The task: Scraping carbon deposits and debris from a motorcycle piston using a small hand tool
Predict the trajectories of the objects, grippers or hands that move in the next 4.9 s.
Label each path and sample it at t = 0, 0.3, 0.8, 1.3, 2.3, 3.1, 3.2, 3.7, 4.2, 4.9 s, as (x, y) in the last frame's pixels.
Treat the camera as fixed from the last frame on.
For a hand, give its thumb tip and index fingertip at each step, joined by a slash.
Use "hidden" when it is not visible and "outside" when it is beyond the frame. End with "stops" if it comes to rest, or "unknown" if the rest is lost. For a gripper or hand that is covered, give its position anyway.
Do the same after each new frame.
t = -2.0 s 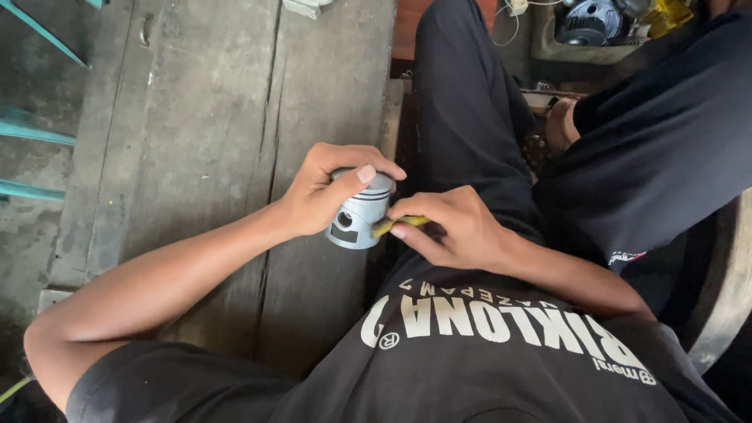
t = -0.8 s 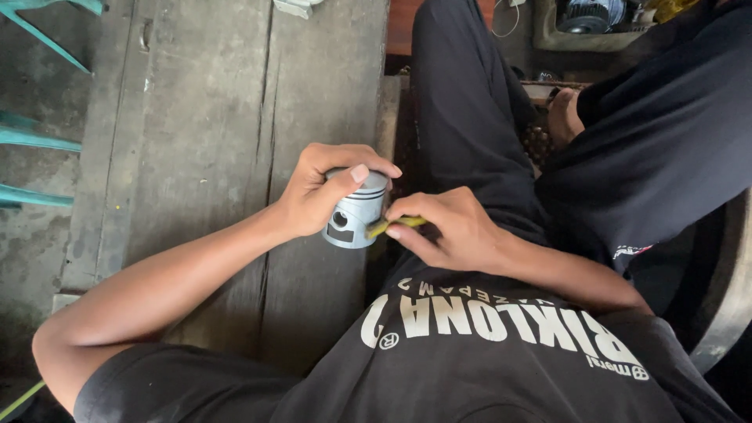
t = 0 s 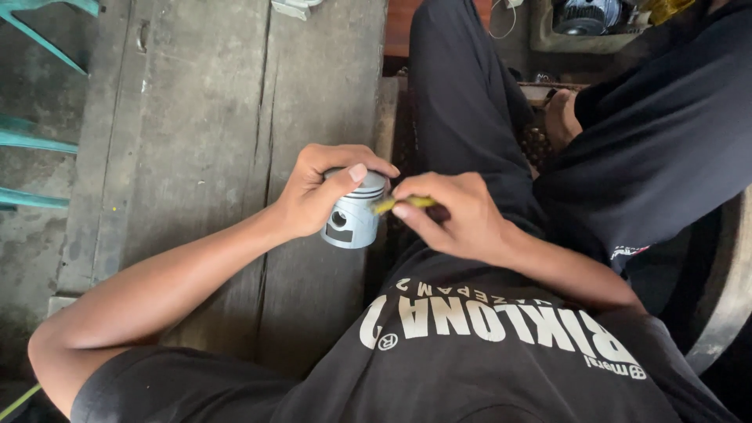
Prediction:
small yellow-handled brush: (403, 201) (404, 198) (394, 225) (400, 215) (408, 201) (395, 227) (402, 207) (393, 229) (403, 207) (400, 213)
right hand: (400, 207)/(395, 197) (401, 205)/(395, 195) (392, 228)/(385, 223) (398, 220)/(394, 209) (402, 204)/(397, 194) (392, 230)/(384, 223) (397, 210)/(393, 201) (391, 234)/(381, 226) (399, 212)/(394, 205) (397, 219)/(392, 208)

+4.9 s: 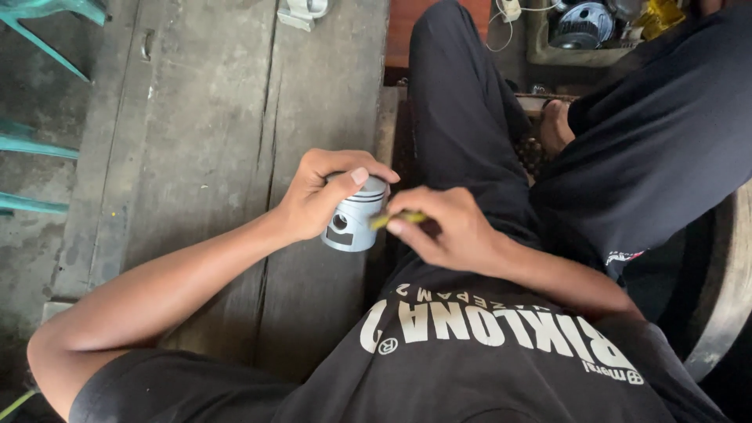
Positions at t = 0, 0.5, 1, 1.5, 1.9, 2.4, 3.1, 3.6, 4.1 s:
small yellow-handled brush: (398, 216) (402, 210) (395, 224) (395, 230) (391, 233) (400, 214) (395, 230) (405, 205) (393, 232)
right hand: (395, 222)/(391, 211) (398, 212)/(391, 203) (390, 231)/(387, 224) (392, 234)/(384, 227) (388, 237)/(380, 231) (397, 218)/(392, 209) (391, 235)/(384, 230) (399, 210)/(394, 201) (391, 234)/(381, 229)

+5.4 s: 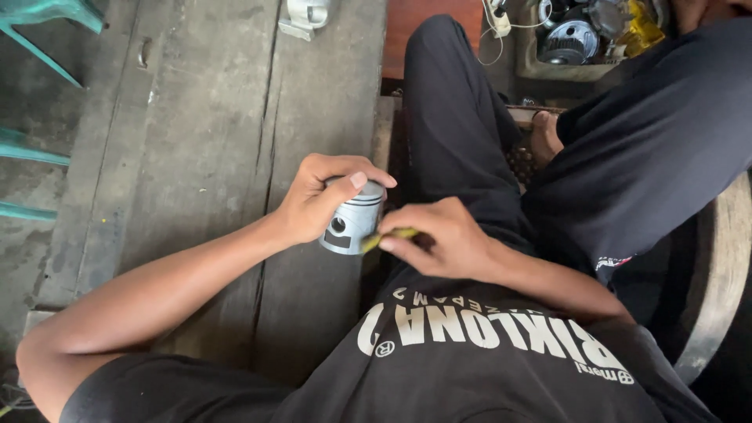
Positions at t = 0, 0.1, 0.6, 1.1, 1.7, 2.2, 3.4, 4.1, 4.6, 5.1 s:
silver metal piston: (353, 217) (353, 218) (351, 218) (353, 218) (354, 218) (359, 220) (707, 255) (381, 200) (335, 226) (337, 239)
small yellow-handled brush: (391, 234) (401, 210) (388, 239) (402, 212) (400, 219) (397, 233) hidden (423, 225) (409, 228) (410, 290)
left hand: (362, 176)/(387, 186) (362, 175)/(390, 186) (362, 175)/(387, 187) (363, 174)/(391, 186) (361, 174)/(388, 187) (370, 186)/(394, 189) outside (353, 202)/(429, 85) (284, 231)/(380, 113) (280, 246)/(387, 132)
right hand: (386, 239)/(381, 233) (398, 212)/(391, 207) (384, 247)/(380, 238) (397, 219)/(393, 208) (395, 227)/(391, 217) (392, 234)/(381, 227) (743, 251)/outside (445, 209)/(454, 214) (425, 221)/(441, 222) (440, 279)/(429, 266)

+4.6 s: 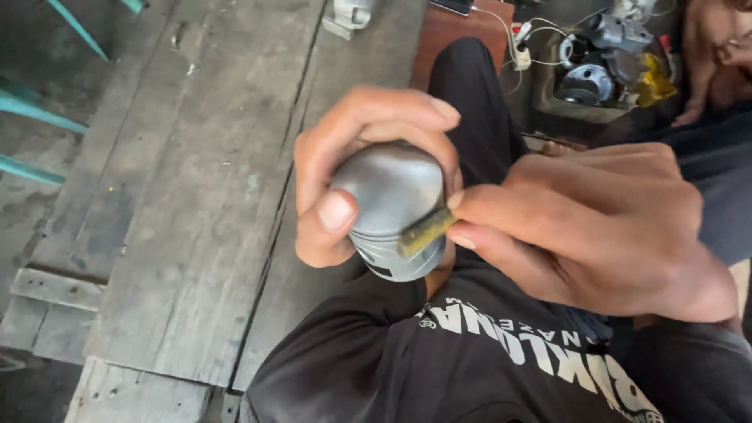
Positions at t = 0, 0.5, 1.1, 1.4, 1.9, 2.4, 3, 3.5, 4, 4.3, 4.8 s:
silver metal piston: (394, 206) (402, 213) (437, 219) (446, 215) (440, 201) (446, 202) (444, 201) (435, 247) (412, 258) (436, 235) (370, 317)
small yellow-handled brush: (444, 221) (439, 278) (481, 238) (482, 244) (461, 248) (469, 244) (462, 272) (451, 28) (331, 116) (315, 141) (345, 192)
left hand: (352, 204)/(443, 114) (357, 212)/(452, 128) (391, 222)/(487, 141) (401, 211)/(497, 135) (389, 187)/(481, 118) (404, 192)/(492, 118) (400, 189)/(485, 116) (354, 228)/(449, 203) (342, 240)/(448, 235) (352, 220)/(463, 232) (252, 299)/(360, 323)
right hand: (459, 216)/(476, 217) (465, 272)/(460, 257) (486, 240)/(504, 234) (493, 241)/(511, 231) (484, 240)/(495, 227) (495, 236)/(502, 222) (486, 251)/(496, 247) (459, 66)/(470, 65) (352, 131)/(344, 108) (410, 205)/(388, 187) (361, 201)/(360, 193)

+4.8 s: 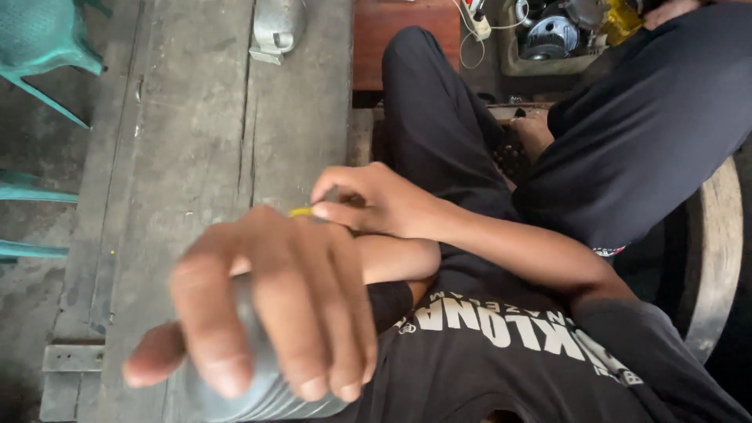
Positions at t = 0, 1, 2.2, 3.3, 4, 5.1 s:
silver metal piston: (261, 358) hidden (337, 224) (340, 230) (342, 233) (346, 237)
small yellow-handled brush: (310, 211) (463, 118) (375, 221) (373, 238) (399, 250) (394, 244)
right hand: (327, 217)/(325, 209) (466, 125)/(465, 117) (377, 222)/(363, 217) (378, 238)/(364, 226) (396, 245)/(391, 227) (391, 243)/(383, 228)

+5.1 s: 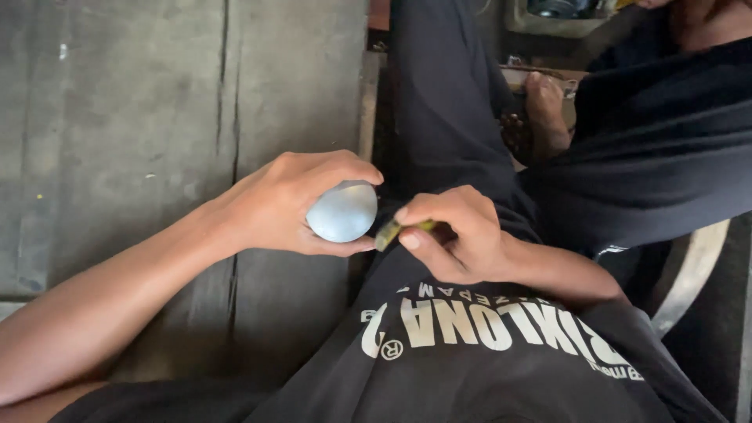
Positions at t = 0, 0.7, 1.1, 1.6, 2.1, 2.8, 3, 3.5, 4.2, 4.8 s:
silver metal piston: (342, 211) (348, 204) (334, 183) (323, 172) (330, 182) (326, 181) (330, 186) (323, 184) (340, 213) (339, 213)
small yellow-handled brush: (407, 228) (411, 184) (386, 202) (390, 173) (385, 175) (371, 210) (378, 176) (373, 172) (375, 206) (388, 209)
left hand: (363, 234)/(377, 180) (360, 236)/(367, 179) (361, 224)/(353, 158) (356, 192)/(351, 144) (361, 215)/(358, 155) (355, 224)/(358, 154) (356, 234)/(358, 160) (352, 233)/(349, 156) (363, 255)/(365, 191) (364, 242)/(373, 185)
right hand: (403, 227)/(393, 207) (411, 192)/(407, 175) (385, 207)/(379, 193) (382, 181)/(381, 166) (378, 182)/(377, 166) (368, 213)/(371, 198) (369, 188)/(375, 168) (364, 180)/(365, 159) (377, 206)/(373, 197) (398, 208)/(382, 196)

